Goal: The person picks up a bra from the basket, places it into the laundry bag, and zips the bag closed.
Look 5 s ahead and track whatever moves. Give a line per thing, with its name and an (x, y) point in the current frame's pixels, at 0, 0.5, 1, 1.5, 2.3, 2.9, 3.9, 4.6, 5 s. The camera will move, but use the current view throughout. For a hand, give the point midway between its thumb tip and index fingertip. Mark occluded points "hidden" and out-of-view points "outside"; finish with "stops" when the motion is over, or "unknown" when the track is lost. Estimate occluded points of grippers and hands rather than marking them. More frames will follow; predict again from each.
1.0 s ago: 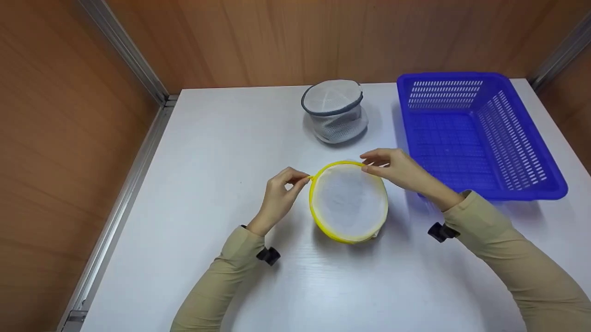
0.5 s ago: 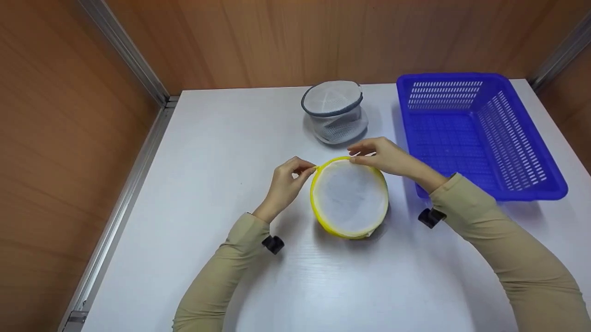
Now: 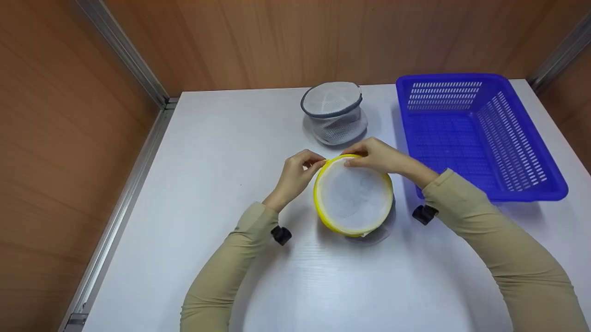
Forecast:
white mesh laundry bag with yellow zipper: (354, 197) (358, 204) (361, 202) (360, 207) (361, 206) (361, 205) (360, 203) (352, 197) (339, 186)
left hand: (321, 163) (323, 170) (311, 184) (309, 201) (321, 227) (333, 238) (330, 230) (319, 213) (301, 193)
right hand: (339, 161) (345, 168) (359, 164) (363, 166) (369, 163) (370, 163) (372, 165) (370, 164) (360, 157)

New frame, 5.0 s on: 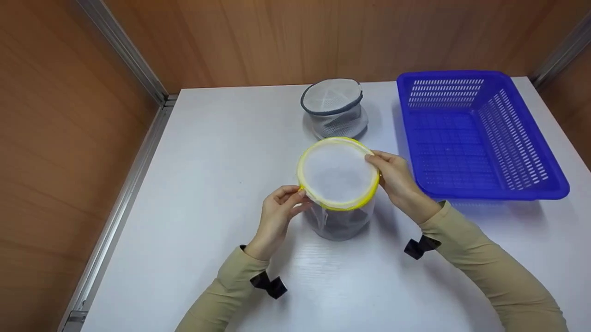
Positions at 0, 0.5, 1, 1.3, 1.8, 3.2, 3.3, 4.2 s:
white mesh laundry bag with yellow zipper: (339, 184) (319, 164) (304, 149) (296, 141) (282, 127) (276, 124) stops
left hand: (300, 192) (279, 165) (264, 144) (257, 135) (245, 121) (241, 120) stops
right hand: (360, 155) (345, 140) (330, 128) (322, 122) (309, 112) (303, 118) (303, 118) (319, 122)

